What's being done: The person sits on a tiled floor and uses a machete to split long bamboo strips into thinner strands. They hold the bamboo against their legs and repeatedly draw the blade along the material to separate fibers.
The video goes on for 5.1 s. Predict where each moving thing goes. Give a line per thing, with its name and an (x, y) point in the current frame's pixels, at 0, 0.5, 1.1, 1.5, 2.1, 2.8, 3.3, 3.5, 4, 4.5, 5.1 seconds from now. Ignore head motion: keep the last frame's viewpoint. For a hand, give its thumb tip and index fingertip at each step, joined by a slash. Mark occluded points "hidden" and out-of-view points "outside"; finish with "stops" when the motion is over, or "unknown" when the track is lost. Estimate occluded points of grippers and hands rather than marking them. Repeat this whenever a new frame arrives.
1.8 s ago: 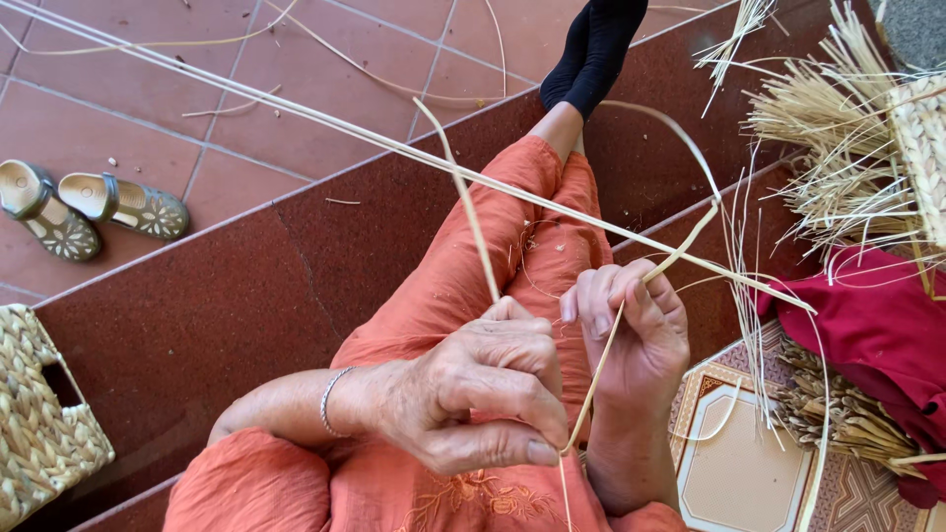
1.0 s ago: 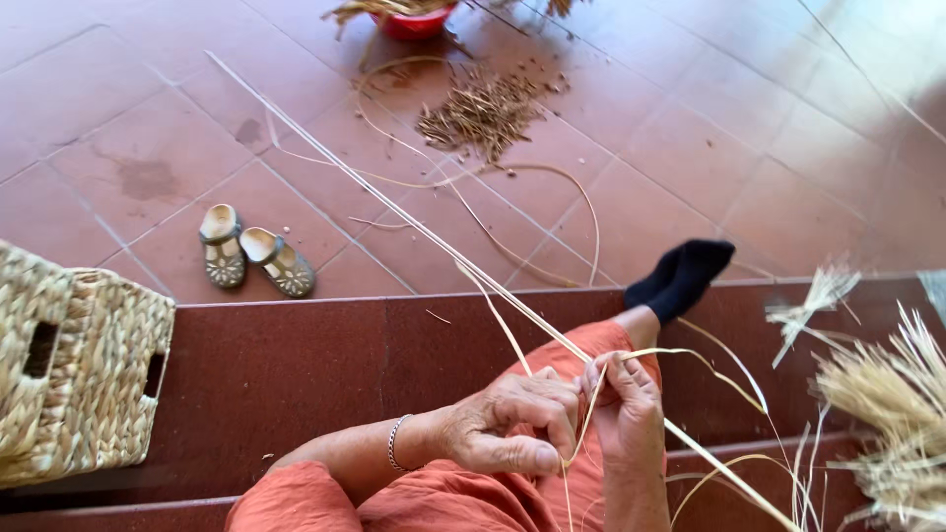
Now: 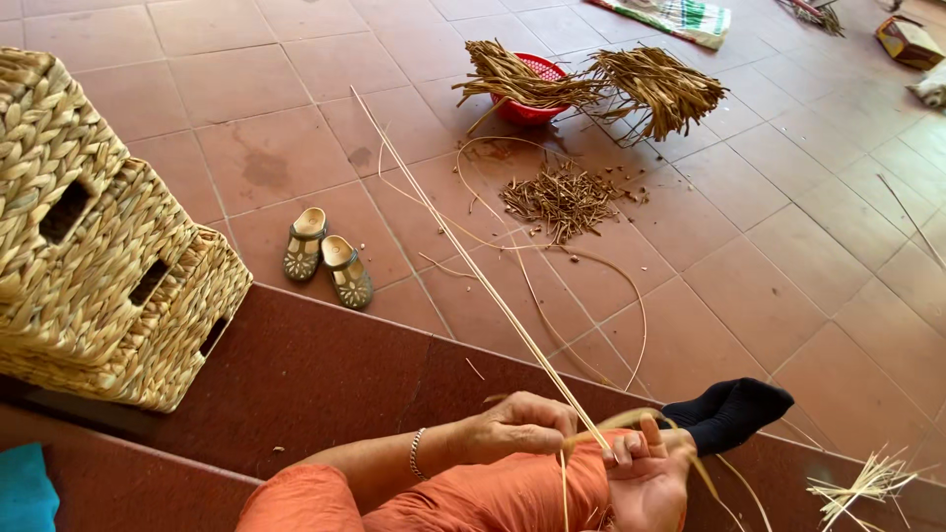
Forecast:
thin flexible split bamboo strip: (628, 415) (640, 467) (624, 444) (634, 463) (645, 484) (636, 467) (704, 502) outside outside outside (711, 492)
left hand: (560, 445)/(557, 461) (559, 456)/(558, 452) (562, 445)/(552, 460) (575, 440)/(560, 461) (576, 447)/(571, 468) (584, 447)/(586, 442) (636, 503)/(665, 495) outside outside outside (645, 529)/(617, 527)
right hand: (689, 432)/(641, 405) (597, 455)/(583, 451) (585, 429)/(572, 438) (598, 428)/(588, 437) (635, 441)/(621, 451) (594, 442)/(577, 448) (670, 503)/(638, 515) outside outside outside (687, 475)/(664, 492)

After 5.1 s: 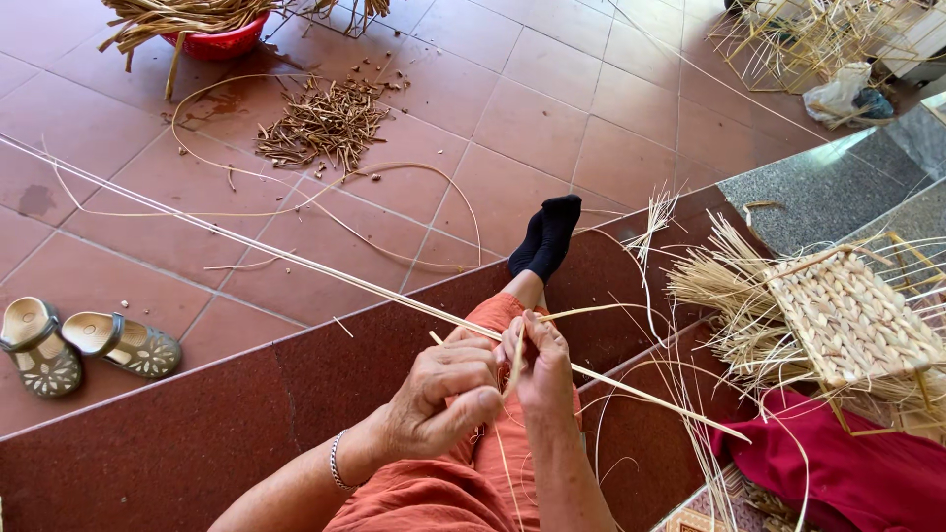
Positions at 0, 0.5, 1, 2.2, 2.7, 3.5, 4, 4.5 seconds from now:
thin flexible split bamboo strip: (544, 318) (545, 324) (507, 349) (457, 338) (471, 354) (498, 407) (439, 379) (453, 421)
left hand: (498, 395)/(483, 406) (451, 334)/(449, 328) outside/(470, 518) (293, 375)/(296, 369) (145, 408)/(129, 384) (487, 413)/(499, 393) (408, 388)/(417, 376) (395, 414)/(391, 411)
right hand: (532, 311)/(524, 336) (535, 304)/(525, 323) (502, 344)/(489, 339) (499, 329)/(479, 315) (504, 343)/(494, 341) (391, 407)/(385, 399) (589, 389)/(559, 373) (594, 397)/(580, 397)

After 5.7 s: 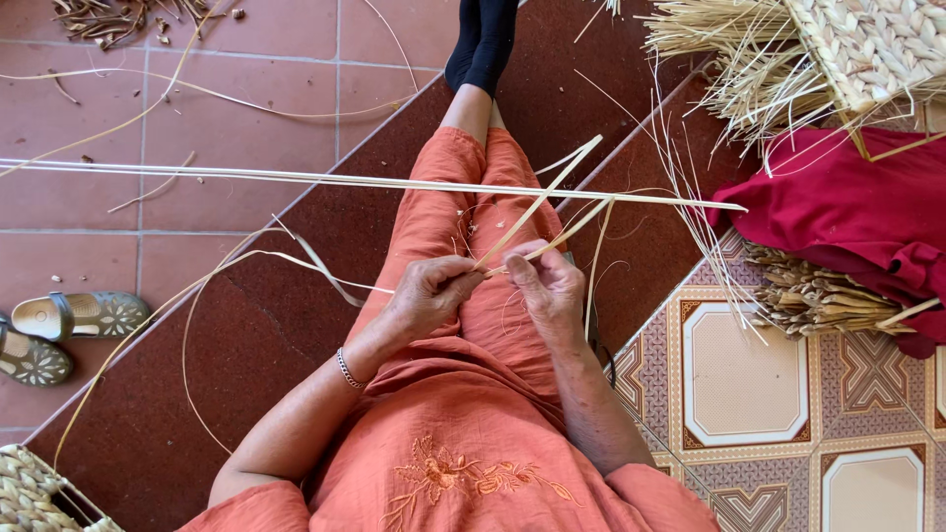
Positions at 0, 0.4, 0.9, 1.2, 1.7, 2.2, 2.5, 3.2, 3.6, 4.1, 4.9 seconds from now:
thin flexible split bamboo strip: (482, 267) (487, 276) (449, 268) (419, 259) (413, 276) (379, 285) (380, 294) (345, 275) (353, 295) (375, 292) (370, 291)
left hand: (482, 281)/(486, 272) (482, 291)/(482, 282) (447, 280)/(451, 271) (420, 269)/(423, 262) (414, 285)/(415, 281) (379, 297)/(384, 291) (378, 306)/(383, 297) (343, 286)/(347, 280) (352, 305)/(354, 297) (371, 305)/(372, 297) (368, 303)/(368, 293)
right hand: (514, 264)/(513, 265) (519, 268)/(522, 258) (681, 252)/(663, 261) (780, 289)/(766, 283) (590, 235)/(534, 249) (608, 223)/(601, 226) (541, 181)/(550, 177) (688, 219)/(653, 245) (477, 239)/(465, 248) (543, 228)/(522, 236) (814, 250)/(809, 239)

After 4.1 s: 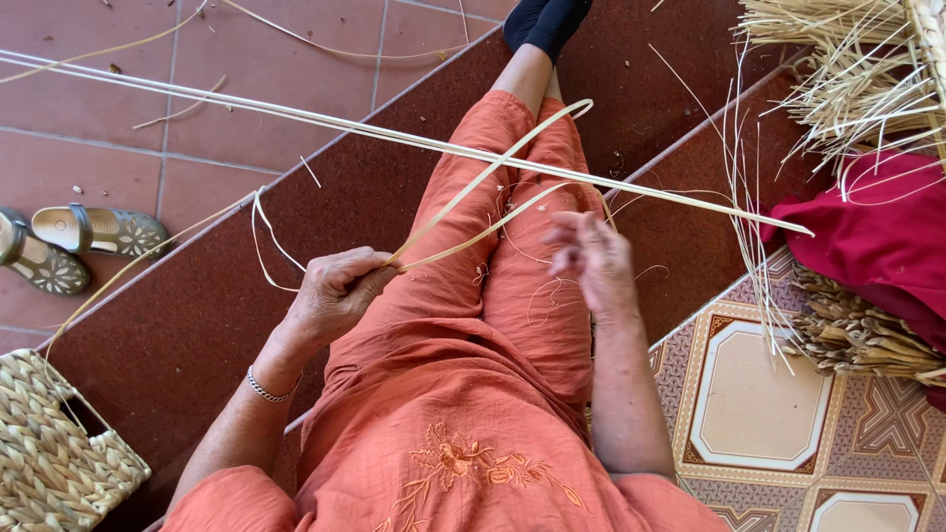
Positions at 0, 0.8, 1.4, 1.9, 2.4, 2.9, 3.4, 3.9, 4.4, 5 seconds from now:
thin flexible split bamboo strip: (399, 260) (395, 259) (360, 291) (445, 253) (470, 234) (467, 257) (447, 272) (456, 276) (456, 254) (447, 231)
left hand: (393, 273)/(396, 265) (391, 271)/(392, 260) (345, 297)/(353, 290) (299, 308)/(305, 279) (473, 245)/(482, 238) (460, 271)/(467, 263) (435, 280)/(444, 275) (443, 285)/(451, 275) (457, 259)/(466, 257) (450, 243)/(460, 254)
right hand: (586, 219)/(561, 223) (875, 289)/(872, 276) (522, 256)/(482, 209) (441, 256)/(426, 258) (431, 293)/(428, 286) (597, 218)/(590, 225) (624, 221)/(619, 221) (524, 236)/(523, 239) (491, 311)/(491, 319) (479, 316)/(485, 320)

